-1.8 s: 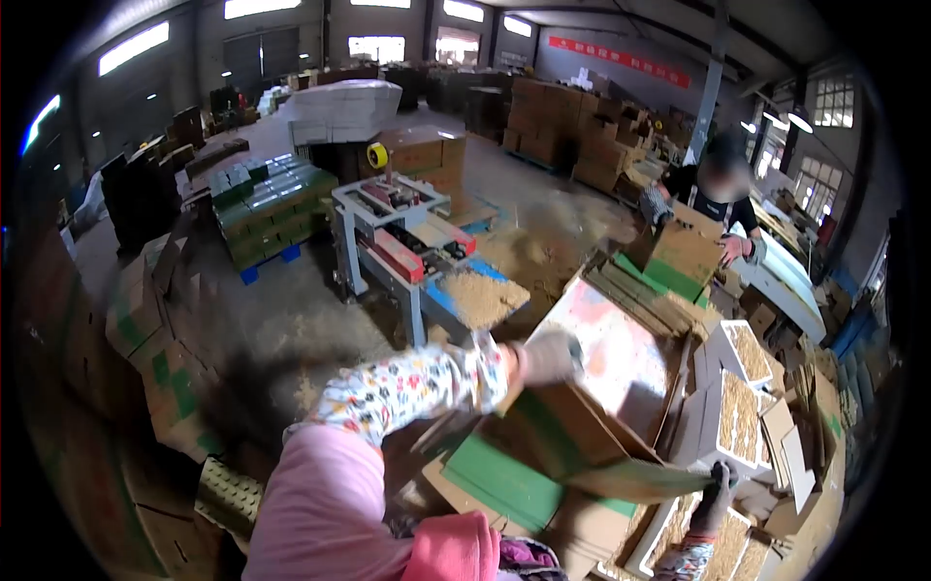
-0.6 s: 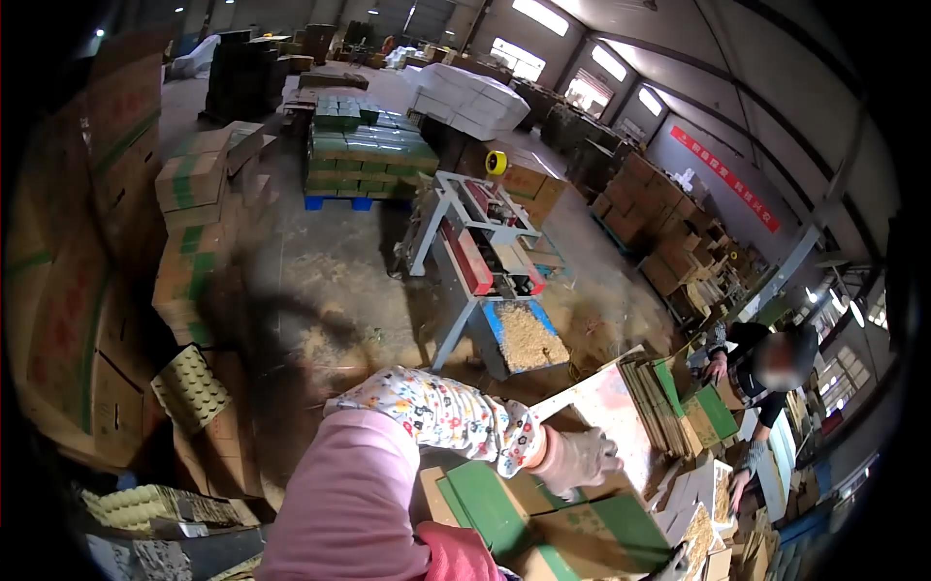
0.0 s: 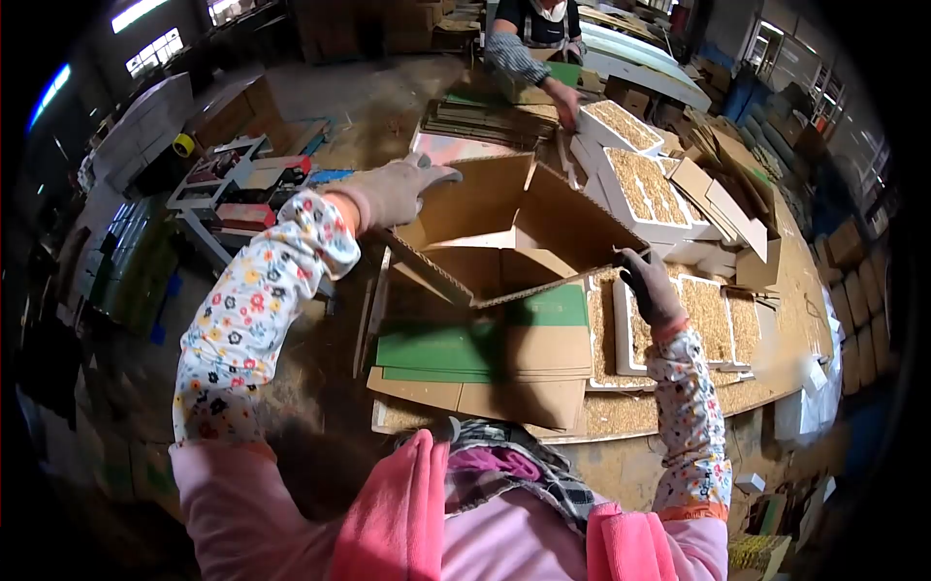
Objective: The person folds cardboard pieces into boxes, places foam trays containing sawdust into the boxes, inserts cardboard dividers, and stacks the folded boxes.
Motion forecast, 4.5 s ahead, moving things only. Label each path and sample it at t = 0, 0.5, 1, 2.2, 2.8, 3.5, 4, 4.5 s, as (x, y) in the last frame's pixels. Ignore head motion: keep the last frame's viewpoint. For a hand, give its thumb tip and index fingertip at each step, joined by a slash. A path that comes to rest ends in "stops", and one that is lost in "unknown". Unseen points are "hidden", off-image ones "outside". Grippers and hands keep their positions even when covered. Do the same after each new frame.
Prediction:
green and brown cardboard box: (502, 232) (504, 238) (548, 250) (505, 249) (518, 256) (485, 283) (484, 281) (517, 272)
white foam tray of sawdust: (672, 322) (672, 322) (672, 322) (672, 322) (672, 322) (672, 322) (675, 300) (634, 248)
left hand: (423, 209)/(449, 187) (429, 230)/(416, 199) (449, 236)/(454, 228) (458, 261)/(445, 231) (474, 267)/(472, 236) (447, 221)/(448, 205) (453, 227)/(447, 203) (465, 208)/(468, 208)
right hand: (622, 248)/(617, 239) (631, 176)/(622, 178) (638, 223)/(629, 213) (584, 215)/(582, 215) (659, 237)/(606, 236) (655, 366)/(655, 386) (671, 330)/(677, 358) (688, 301)/(674, 288)

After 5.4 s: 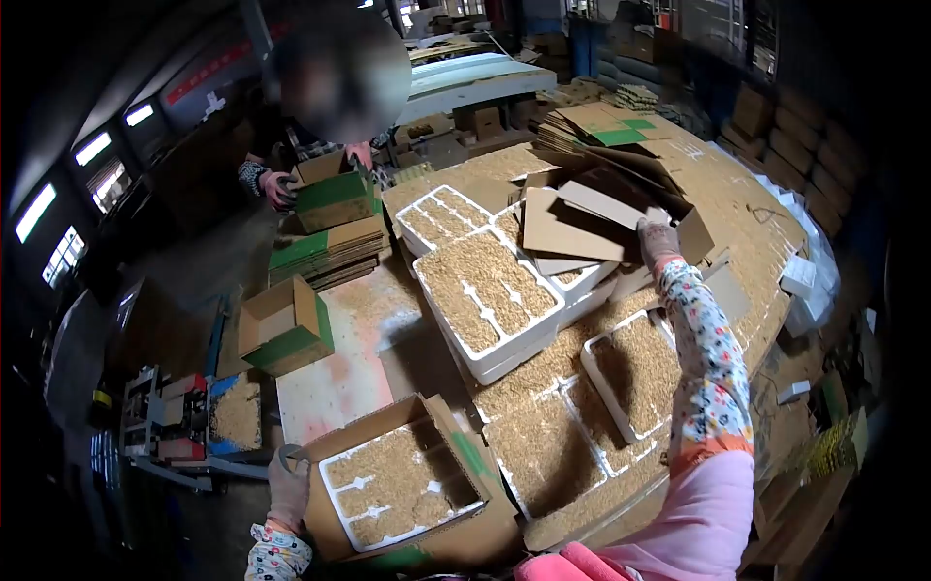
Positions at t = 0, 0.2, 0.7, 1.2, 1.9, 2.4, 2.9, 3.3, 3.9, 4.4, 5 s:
green and brown cardboard box: (393, 479) (393, 480) (361, 504) (365, 482) (284, 398) (285, 410) stops
green and brown cardboard box: (473, 530) (473, 530) (473, 530) (473, 530) (473, 530) (347, 521) (343, 538) (324, 499) (313, 520) (383, 507) (375, 516)
cardboard divider sheet: (601, 206) (575, 203) (369, 484) (398, 476) (288, 399) (288, 415) stops
left hand: (303, 459)/(297, 451) (309, 457)/(299, 449) (386, 528)/(374, 502) (350, 500)/(326, 486) (333, 477)/(321, 457) (327, 538)/(292, 524) outside/(230, 559) (249, 513)/(240, 486) (217, 497)/(225, 484) outside/(362, 560) (308, 542)/(316, 522)
right hand: (640, 237)/(642, 226) (603, 240)/(612, 220) (416, 515)/(392, 482) (428, 464)/(436, 437) (331, 384)/(340, 374) (464, 492)/(493, 462) (537, 519)/(533, 484) (504, 437)/(497, 411) (467, 454)/(469, 443) (411, 452)/(426, 403) (477, 462)/(431, 476)

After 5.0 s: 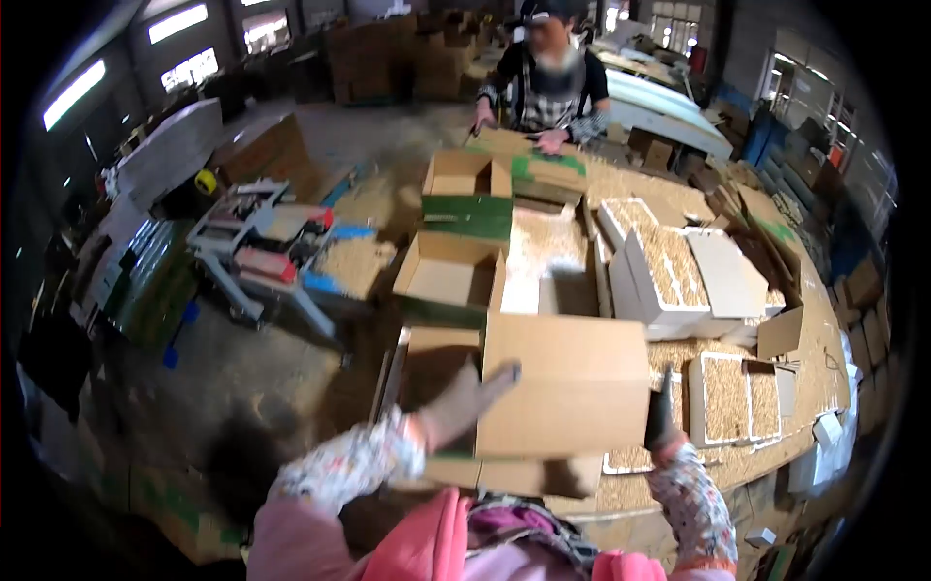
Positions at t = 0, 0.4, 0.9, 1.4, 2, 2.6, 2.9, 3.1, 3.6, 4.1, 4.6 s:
green and brown cardboard box: (563, 385) (532, 386) (521, 371) (532, 365) (550, 375) (553, 372) (544, 367) (549, 379) (541, 362) (454, 264) (444, 259)
green and brown cardboard box: (444, 370) (444, 370) (444, 370) (444, 370) (444, 370) (444, 370) (444, 370) (444, 370) (444, 370) (444, 370) (501, 387)
white foam tray of sawdust: (669, 269) (669, 269) (664, 281) (626, 321) (543, 378) hidden hidden hidden hidden hidden hidden
cardboard divider sheet: (727, 273) (727, 273) (727, 273) (727, 273) (727, 273) (548, 372) (530, 351) (528, 381) (539, 368) (440, 274) (437, 257)
left hand: (506, 382)/(503, 370) (472, 344)/(467, 305) (460, 330)/(458, 300) (475, 302)/(476, 293) (488, 322)/(487, 307) (525, 323)/(516, 299) (535, 403)/(529, 385) (519, 398)/(520, 370) (492, 351)/(475, 349) (382, 300)/(398, 298) (434, 316)/(418, 304)
right hand: (674, 364)/(621, 369) (591, 371)/(595, 351) (676, 324)/(673, 319) (685, 368)/(674, 346) (675, 318)/(697, 288) (594, 419)/(592, 413) (545, 400)/(536, 370) (607, 354)/(599, 333) (598, 372)/(589, 369) (510, 279)/(509, 277) (615, 330)/(619, 323)

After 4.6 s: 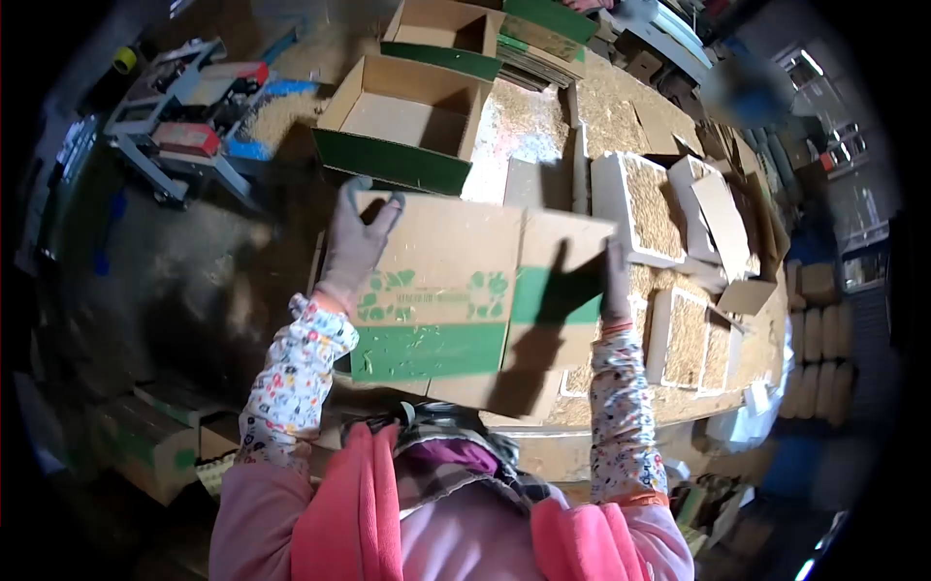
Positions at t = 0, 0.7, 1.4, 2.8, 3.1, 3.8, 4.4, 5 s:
green and brown cardboard box: (473, 308) (542, 342) (541, 342) (509, 314) (554, 321) (519, 305) (526, 304) (534, 313)
white foam tray of sawdust: (643, 208) (643, 208) (643, 208) (665, 232) (643, 266) (560, 301) (559, 323) hidden
cardboard divider sheet: (723, 225) (723, 225) (723, 225) (723, 225) (723, 225) (723, 225) (604, 216) (504, 318)
left hand: (389, 206)/(367, 186) (528, 375)/(502, 288) (499, 330)/(457, 243) (445, 250)/(449, 236) (479, 160)/(500, 169) (468, 210)/(469, 206) (465, 199)/(455, 188) (514, 299)/(516, 273)
right hand: (609, 251)/(611, 242) (618, 288)/(626, 257) (637, 298)/(652, 257) (690, 278)/(673, 266) (699, 284)/(683, 264) (590, 301)/(618, 272) (660, 285)/(654, 273) (550, 316)/(546, 277)

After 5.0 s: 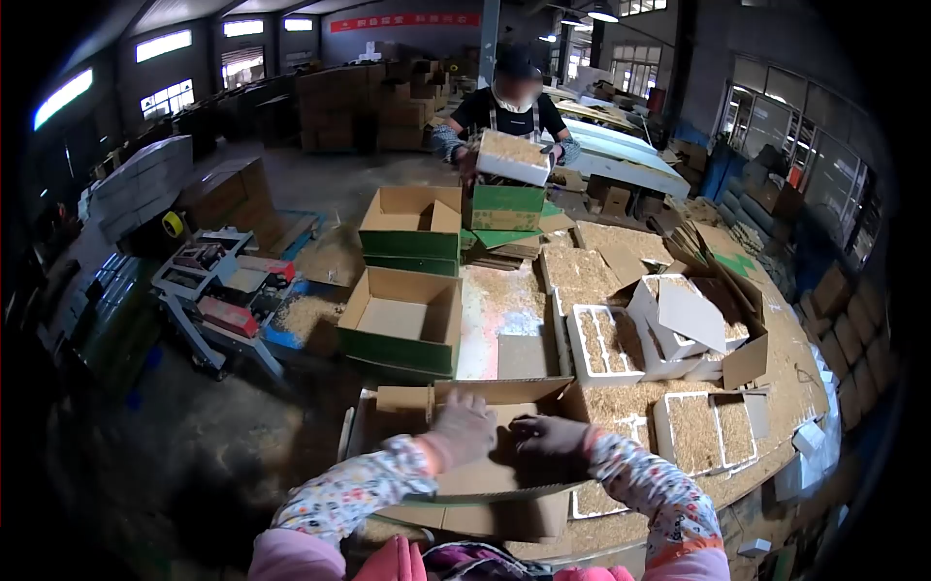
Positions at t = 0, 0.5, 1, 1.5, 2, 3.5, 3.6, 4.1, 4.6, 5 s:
green and brown cardboard box: (506, 440) (496, 433) (418, 296) (389, 294) stops
green and brown cardboard box: (436, 501) (436, 501) (436, 501) (469, 438) (525, 418) (462, 440) (463, 438) (456, 443) (486, 423) (503, 451)
white foam tray of sawdust: (676, 317) (676, 317) (676, 317) (676, 317) (676, 317) (676, 317) (676, 317) (671, 329) (570, 394) (535, 403)
cardboard divider sheet: (487, 450) (489, 439) (402, 296) (380, 289) stops
left hand: (487, 432)/(487, 414) (456, 425)/(443, 423) (338, 346)/(342, 342) (398, 378)/(381, 371) (439, 406)/(435, 404) (433, 398)/(428, 371) (433, 395)/(430, 369) (419, 396)/(417, 373) (438, 346)/(443, 346) (450, 352)/(460, 352)
right hand: (526, 443)/(522, 416) (558, 431)/(553, 425) (471, 300)/(472, 300) (587, 376)/(590, 364) (620, 371)/(610, 359) (657, 374)/(651, 375) (689, 348)/(674, 363) (692, 340)/(687, 342) (638, 428)/(633, 390) (598, 395)/(594, 404)

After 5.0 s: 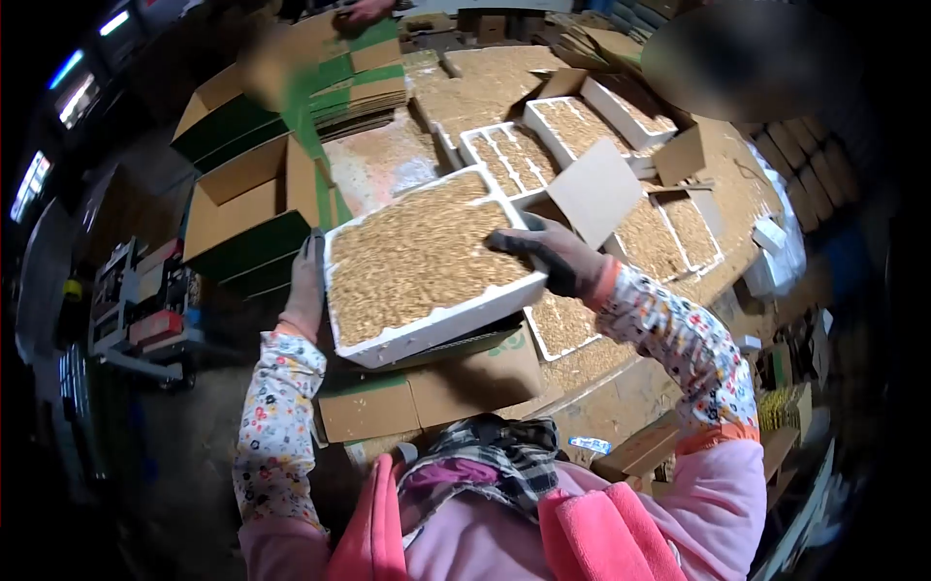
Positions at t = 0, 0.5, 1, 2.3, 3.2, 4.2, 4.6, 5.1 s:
green and brown cardboard box: (436, 320) (406, 297) (405, 297) (393, 295) (207, 208) stops
green and brown cardboard box: (436, 385) (436, 385) (436, 385) (436, 385) (452, 351) (423, 333) (425, 284) (450, 287)
white foam tray of sawdust: (425, 264) (402, 287) (400, 297) hidden hidden hidden hidden hidden
cardboard divider sheet: (596, 192) (596, 192) (606, 167) (404, 296) hidden hidden hidden hidden
left hand: (324, 243)/(336, 237) (316, 259)/(333, 249) (329, 260)/(314, 250) (370, 305)/(361, 307) (311, 305)/(290, 315) (278, 446)/(250, 395) (279, 326)/(271, 318) (446, 439)/(422, 360)
right hand: (501, 228)/(502, 240) (460, 277)/(477, 264) (597, 204)/(597, 186) (472, 278)/(467, 267) (478, 241)/(491, 236) (565, 284)/(561, 249) (545, 214)/(542, 214) (457, 273)/(477, 211)

